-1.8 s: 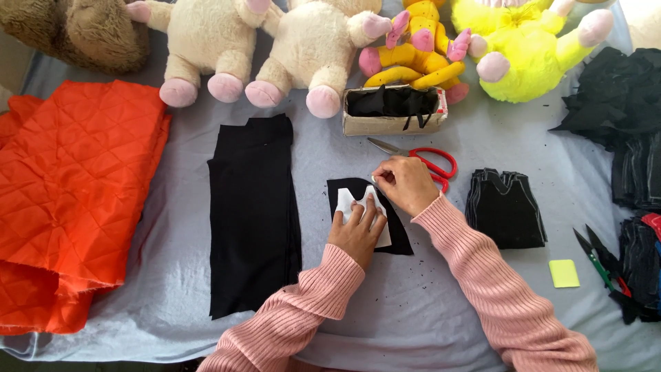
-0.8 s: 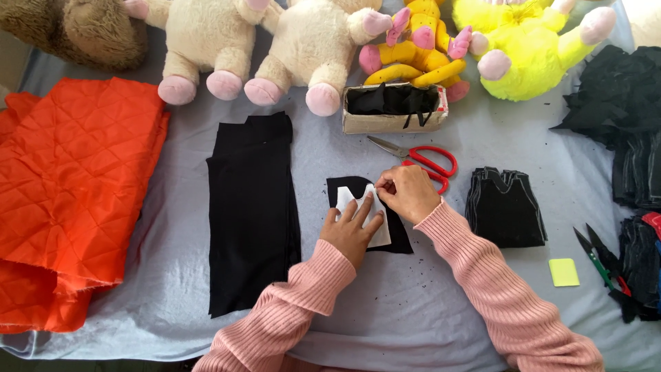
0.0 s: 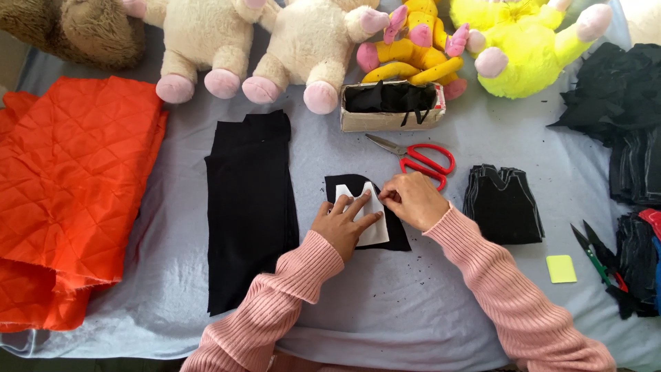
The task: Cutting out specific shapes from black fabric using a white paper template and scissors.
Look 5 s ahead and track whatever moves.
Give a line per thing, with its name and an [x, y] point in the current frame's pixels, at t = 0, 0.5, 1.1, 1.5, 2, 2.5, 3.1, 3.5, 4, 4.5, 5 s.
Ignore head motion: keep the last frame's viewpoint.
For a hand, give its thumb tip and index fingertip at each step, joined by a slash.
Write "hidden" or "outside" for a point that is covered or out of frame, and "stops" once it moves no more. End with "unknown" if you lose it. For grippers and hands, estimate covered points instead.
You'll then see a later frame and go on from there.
left hand: [353, 234]/[374, 219] [351, 231]/[370, 223] [354, 235]/[378, 223] [357, 238]/[377, 223] [374, 230]/[379, 220] stops
right hand: [386, 200]/[381, 202] [387, 208]/[387, 208] [386, 211]/[387, 211] [391, 242]/[392, 242] [380, 189]/[380, 185] [374, 181]/[373, 184] [369, 181]/[369, 183] stops

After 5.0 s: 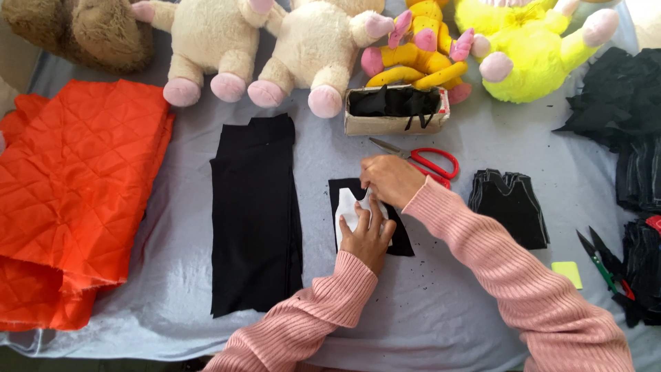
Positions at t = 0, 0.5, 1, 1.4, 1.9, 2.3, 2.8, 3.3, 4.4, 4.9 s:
small pale chalk piece: hidden hidden hidden [360, 197] [357, 197] [355, 194] [353, 191] [350, 187] [348, 187] hidden
left hand: [375, 235]/[380, 226] [376, 237]/[382, 228] [377, 235]/[382, 230] [377, 235]/[381, 229] [378, 235]/[382, 229] [378, 235]/[390, 218] [378, 237]/[389, 220] [379, 235]/[385, 224] [381, 238]/[392, 217] [378, 241]/[391, 220]
right hand: [370, 185]/[370, 190] [370, 185]/[369, 193] [369, 193]/[371, 203] [364, 198]/[366, 197] [363, 196]/[364, 197] [357, 196]/[359, 199] [349, 182]/[348, 184] [353, 191]/[353, 190] [353, 187]/[351, 187] [342, 184]/[340, 186]

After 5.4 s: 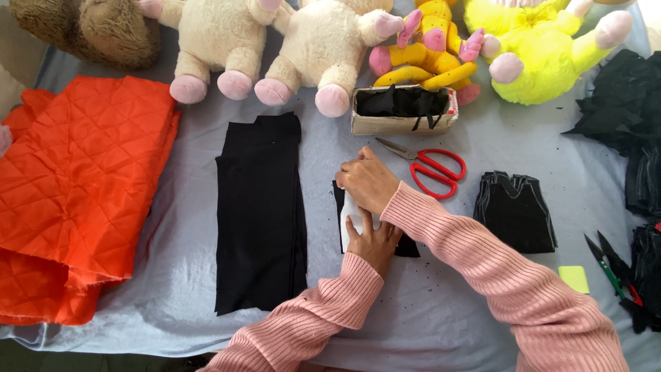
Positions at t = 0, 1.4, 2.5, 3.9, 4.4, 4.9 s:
left hand: [385, 243]/[397, 223] [389, 244]/[392, 229] [390, 244]/[385, 240] [389, 240]/[396, 220] [390, 241]/[391, 225] [382, 235]/[387, 225]
right hand: [347, 184]/[345, 186] [338, 184]/[346, 194] [337, 221]/[341, 226] [334, 186]/[343, 195] [334, 183]/[344, 193] [358, 189]/[360, 189]

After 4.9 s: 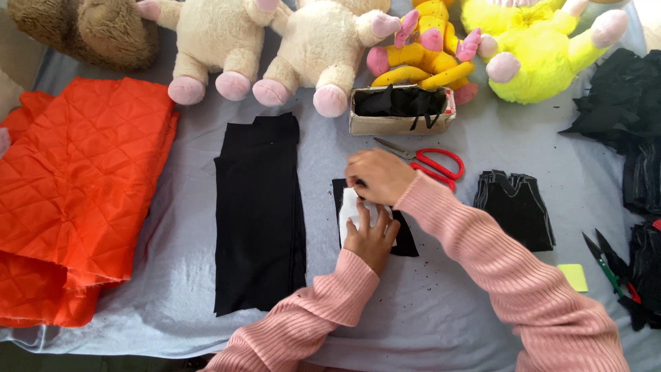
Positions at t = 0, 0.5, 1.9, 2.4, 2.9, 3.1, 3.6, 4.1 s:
left hand: [380, 235]/[385, 224] [358, 237]/[374, 226] [352, 241]/[369, 238] [348, 236]/[365, 236] [348, 238]/[365, 237] [347, 237]/[365, 237] [348, 236]/[364, 232] [347, 239]/[364, 228]
right hand: [356, 189]/[358, 189] [392, 219]/[391, 215] [394, 247]/[394, 252] [405, 245]/[408, 250] [396, 248]/[399, 252] [403, 246]/[407, 250] [370, 252]/[370, 256] [362, 253]/[362, 256]

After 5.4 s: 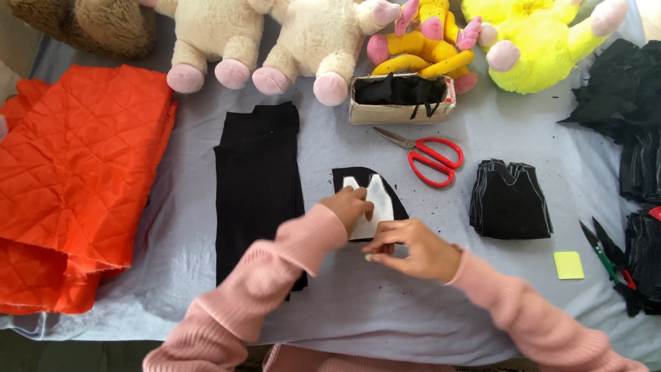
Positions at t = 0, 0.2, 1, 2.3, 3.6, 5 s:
small pale chalk piece: [369, 257] [392, 247] hidden hidden hidden [394, 169]
left hand: [352, 223]/[364, 220] [368, 222]/[368, 225] [385, 243]/[386, 228] [395, 240]/[386, 245] [384, 247]/[376, 239] [353, 196]/[339, 188]
right hand: [373, 257]/[369, 257] [393, 247]/[386, 244] [342, 209]/[342, 214] [340, 229]/[343, 237] [335, 226]/[342, 232] [438, 180]/[443, 163]

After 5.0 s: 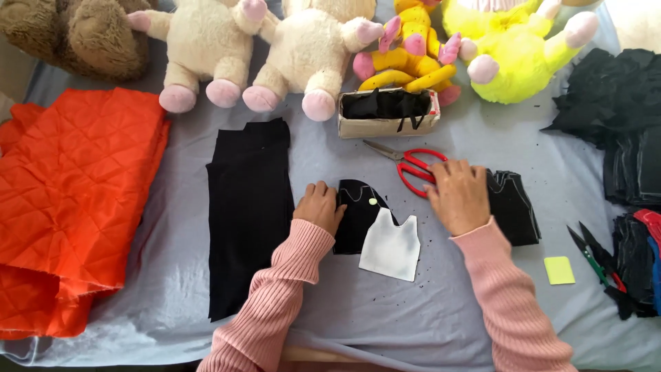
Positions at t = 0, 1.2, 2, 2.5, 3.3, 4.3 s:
small curved black fabric piece: [359, 218] [372, 170] [378, 196] [383, 195] [347, 149] [378, 181]
red-handled scissors: [410, 161] [430, 191] [443, 191] [455, 187] [383, 236] [450, 205]
left hand: [346, 207]/[332, 199] [379, 193]/[368, 142] [373, 191]/[373, 169] [385, 203]/[389, 179] [357, 189]/[319, 147] [366, 191]/[353, 163]
right hand: [429, 189]/[433, 172] [447, 212]/[408, 185] [402, 211]/[412, 170] [414, 203]/[426, 166] [380, 248]/[355, 222] [418, 207]/[438, 187]

